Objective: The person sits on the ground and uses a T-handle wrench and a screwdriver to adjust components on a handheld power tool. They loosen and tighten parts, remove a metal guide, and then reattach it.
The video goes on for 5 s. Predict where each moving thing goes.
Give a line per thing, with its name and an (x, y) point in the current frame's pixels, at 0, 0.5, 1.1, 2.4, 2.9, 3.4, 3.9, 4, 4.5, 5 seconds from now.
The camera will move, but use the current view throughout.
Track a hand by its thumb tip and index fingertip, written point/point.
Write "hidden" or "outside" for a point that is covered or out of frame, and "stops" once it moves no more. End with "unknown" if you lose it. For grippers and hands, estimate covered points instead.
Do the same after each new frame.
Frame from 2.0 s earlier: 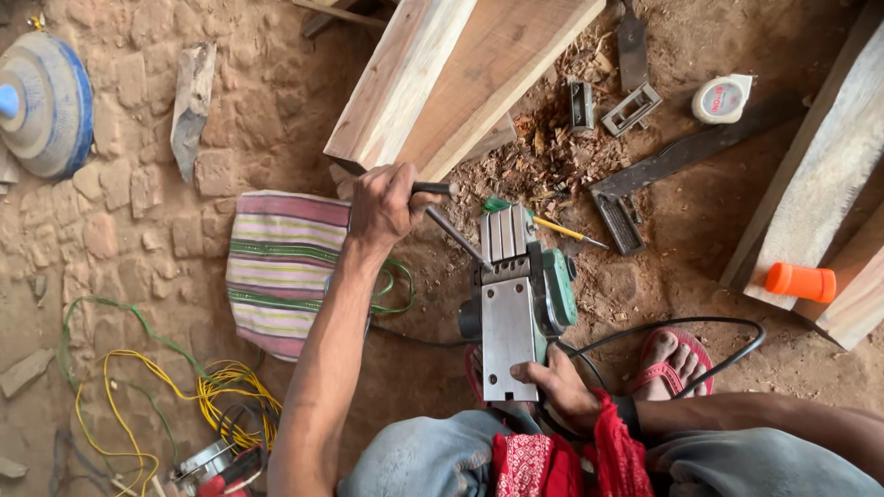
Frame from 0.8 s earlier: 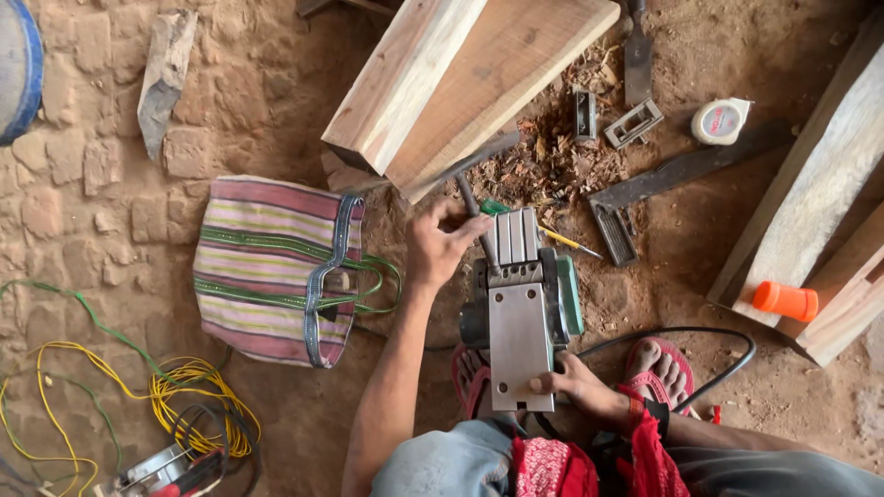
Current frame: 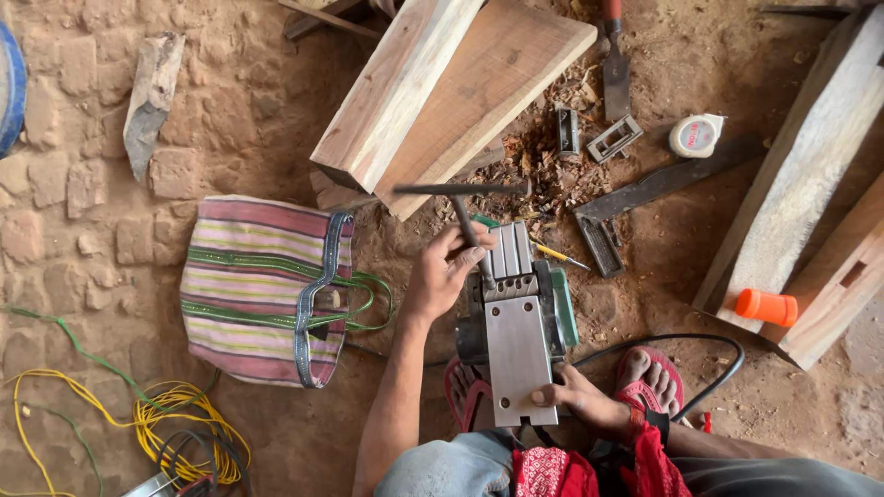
T-handle socket wrench: (464, 221) (463, 228) (459, 230) (462, 236) (452, 232) (465, 224) (450, 230) (443, 224) (498, 257) (508, 244)
left hand: (481, 251)/(481, 235) (488, 253)/(493, 242) (482, 247)/(469, 247) (485, 259)/(481, 249) (482, 254)/(476, 241) (490, 257)/(489, 242) (486, 250)/(476, 243) (480, 248)/(469, 240) (495, 290)/(488, 281) (507, 269)/(490, 268)

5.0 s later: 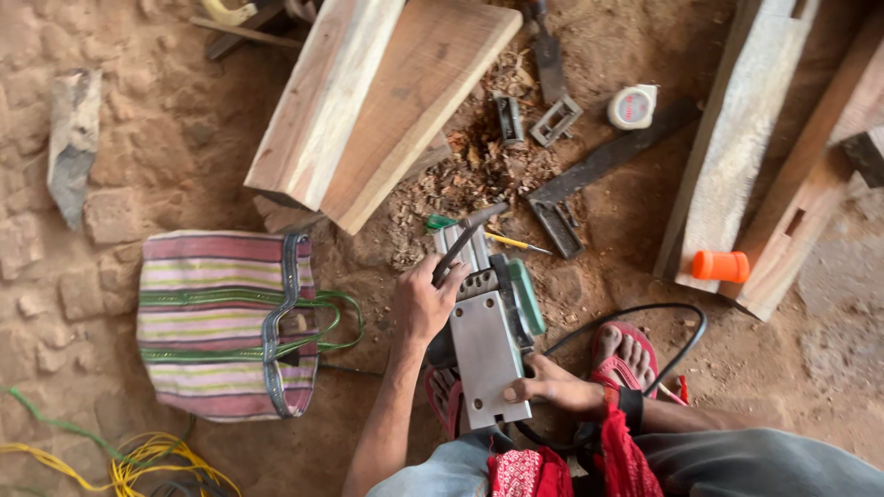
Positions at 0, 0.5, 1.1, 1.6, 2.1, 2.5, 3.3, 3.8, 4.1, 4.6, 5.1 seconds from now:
T-handle socket wrench: (460, 242) (453, 237) (351, 331) stops
green electric hand planer: (485, 327) (480, 324) (471, 326) (460, 330) stops
metal planer blade holder with holes: (477, 283) (466, 283) (446, 289) (431, 291) (431, 293) (429, 295) (422, 294) (490, 279) (477, 292) (464, 292) (472, 290)
rectangular metal blade-setting guide: (555, 121) (555, 121) (555, 121) (555, 121) (555, 121) (555, 121) (555, 121) (555, 121) (555, 121) (581, 145) (663, 153)
left hand: (468, 265)/(452, 266) (445, 268)/(439, 256) (448, 288)/(419, 281) (440, 279)/(401, 281) (427, 289)/(393, 272) (407, 289)/(393, 286) (375, 291)/(422, 275) (453, 282)/(471, 264) (445, 300)/(460, 280) (431, 300)/(449, 278) (440, 296)/(460, 276)
right hand: (511, 392)/(512, 366) (498, 393)/(496, 365) (468, 396)/(468, 375) (436, 404)/(467, 395) (443, 406)/(466, 409) (439, 402)/(451, 404) (504, 360)/(493, 366) (569, 216)/(559, 206) (561, 123)/(529, 85) (565, 159)/(567, 139) (699, 99)/(634, 114)

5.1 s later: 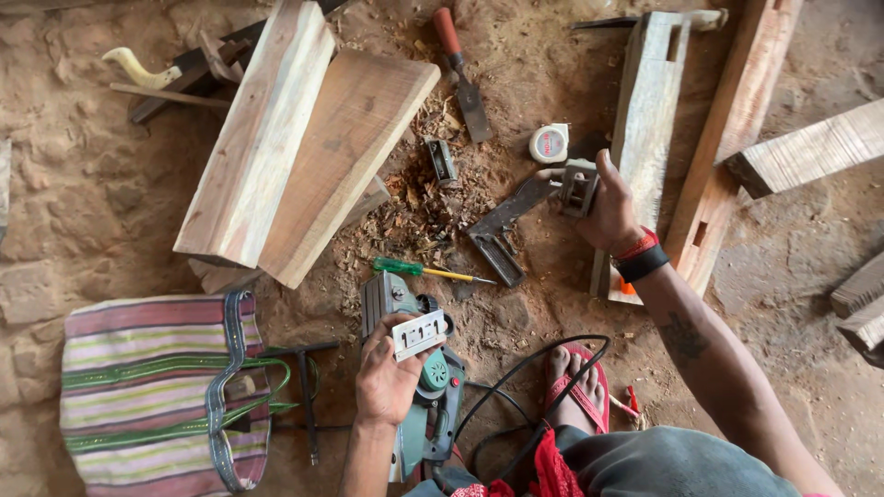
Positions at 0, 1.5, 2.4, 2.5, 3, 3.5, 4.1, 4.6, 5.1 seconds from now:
metal planer blade holder with holes: (418, 334) (459, 326) (427, 298) (435, 300) (430, 302) (441, 317) (498, 334) (523, 332) (528, 327)
rectangular metal blade-setting guide: (579, 188) (526, 266) (467, 323) (469, 333) (488, 326) (520, 295) (539, 312) stops
left hand: (386, 345)/(406, 321) (435, 330)/(454, 304) (406, 303)/(416, 279) (416, 305)/(425, 280) (412, 308)/(419, 277) (424, 329)/(436, 287) (509, 387)/(487, 306) (526, 373)/(535, 313) (527, 360)/(536, 305)
right hand: (601, 139)/(550, 154) (566, 224)/(525, 241) (504, 295)/(460, 310) (504, 293)/(464, 318) (503, 302)/(468, 305) (556, 242)/(506, 275) (569, 245)/(524, 290) (565, 254)/(508, 277) (560, 247)/(514, 275)

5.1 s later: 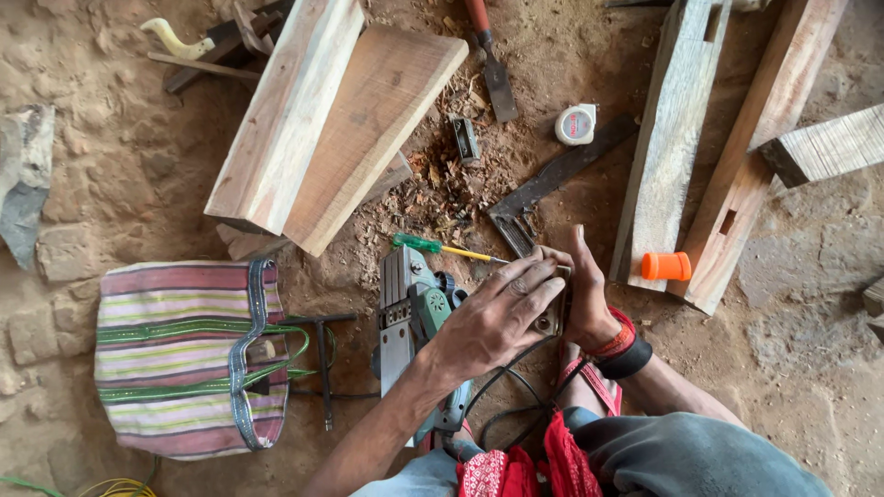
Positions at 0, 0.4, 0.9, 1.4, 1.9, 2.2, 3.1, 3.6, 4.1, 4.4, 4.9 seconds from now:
metal planer blade holder with holes: (548, 306) (548, 308) (571, 275) (569, 283) (588, 289) (606, 282) (594, 281) (601, 244) (609, 244) (605, 250) (609, 240)
rectangular metal blade-setting guide: (557, 298) (555, 300) (575, 278) (574, 285) (593, 291) (612, 280) (600, 282) (606, 245) (614, 248) (610, 253) (615, 241)
green and yellow screwdriver: (453, 250) (453, 250) (453, 250) (449, 248) (487, 241) (529, 298) (534, 283) (519, 299) (544, 284) (533, 289) (536, 278)
left hand: (546, 339)/(560, 283) (553, 349)/(565, 287) (427, 258)/(431, 245) (418, 244)/(418, 244) (409, 256)/(437, 245) (473, 327)/(482, 301) (485, 319)/(495, 295) (481, 308)/(493, 292) (495, 323)/(508, 290) (486, 325)/(503, 295) (490, 314)/(502, 287)
right hand: (585, 230)/(537, 256) (576, 228)/(537, 263) (603, 234)/(563, 247) (621, 237)/(555, 253) (647, 248)/(579, 256) (655, 261)/(592, 260) (608, 245)/(581, 257) (613, 217)/(582, 226) (639, 210)/(605, 217) (626, 215)/(595, 227) (623, 210)/(594, 221)

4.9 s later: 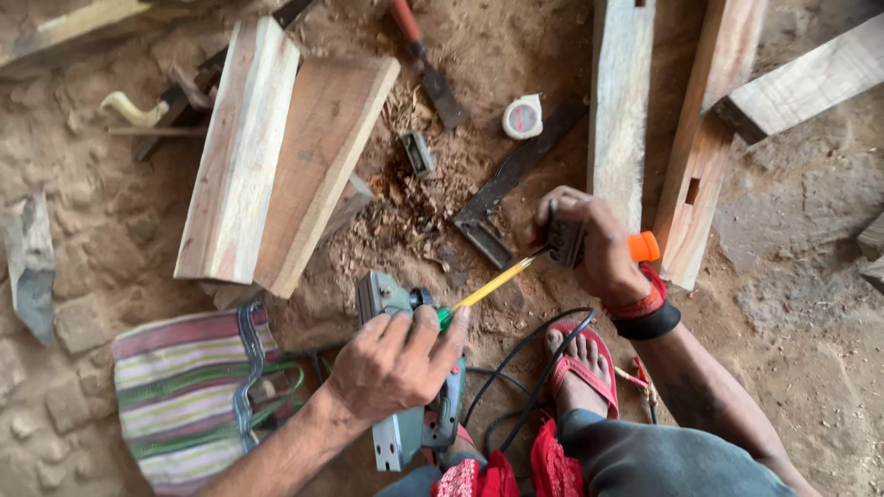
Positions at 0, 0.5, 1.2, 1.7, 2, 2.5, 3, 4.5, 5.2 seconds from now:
metal planer blade holder with holes: (564, 236) (562, 224) (547, 251) (542, 255) (499, 281) (506, 330) (490, 290) stops
rectangular metal blade-setting guide: (569, 236) (568, 222) (553, 251) (547, 256) (507, 277) (510, 333) (498, 290) (486, 290) (490, 290)
green and yellow screwdriver: (468, 301) (470, 302) (460, 307) (425, 266) (456, 240) (445, 255) (426, 243) (452, 239) (492, 258)
left hand: (450, 333)/(458, 304) (447, 314)/(455, 313) (449, 323)/(426, 328) (445, 306)/(431, 288) (503, 316)/(455, 267) (490, 325)/(453, 284) (478, 309)/(441, 278) (487, 314)/(447, 269) (477, 310)/(450, 281)
right hand: (570, 204)/(547, 219) (577, 199)/(544, 205) (562, 221)/(529, 228) (556, 231)/(532, 216) (496, 297)/(493, 249) (488, 350)/(491, 314) (523, 281)/(483, 235) (497, 303)/(479, 243) (488, 312)/(481, 249)

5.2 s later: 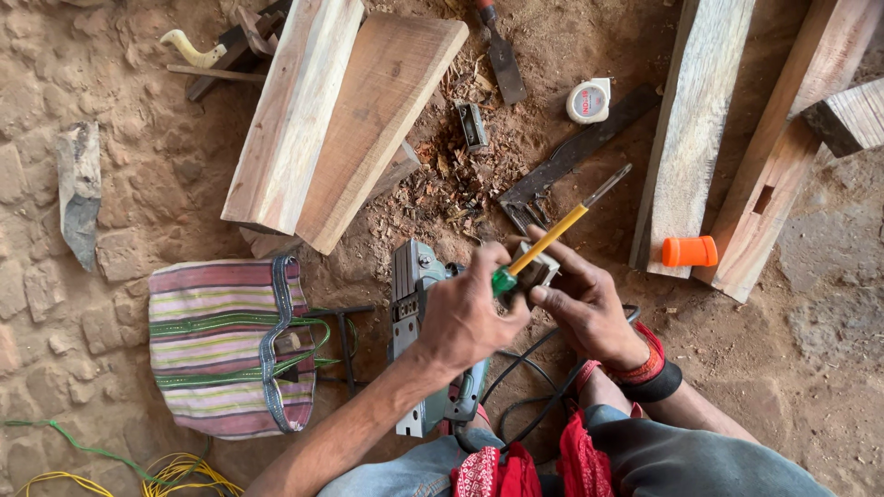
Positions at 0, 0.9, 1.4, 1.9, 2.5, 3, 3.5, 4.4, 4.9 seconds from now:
metal planer blade holder with holes: (533, 272) (540, 281) (547, 285) (536, 294) (541, 302) (550, 311) (531, 297) (565, 248) (564, 253)
rectangular metal blade-setting guide: (539, 272) (548, 282) (555, 285) (544, 295) (548, 302) (558, 311) (539, 297) (572, 251) (573, 255)
green and yellow screwdriver: (546, 240) (495, 199) (505, 201) (563, 268) (575, 303) (591, 332) (565, 293) (458, 266) (468, 254)
left hand: (520, 291)/(499, 258) (467, 253)/(456, 221) (483, 268)/(472, 211) (545, 352)/(550, 247) (545, 345)/(554, 264) (548, 345)/(565, 287) (530, 334)/(539, 260) (418, 267)/(390, 242) (436, 265)/(397, 239)
right hand: (535, 294)/(533, 229) (552, 276)/(528, 238) (557, 276)/(526, 239) (543, 287)/(527, 255) (580, 231)/(527, 260) (577, 230)/(549, 269) (563, 242)/(522, 264) (562, 252)/(561, 208) (561, 260)/(559, 212)

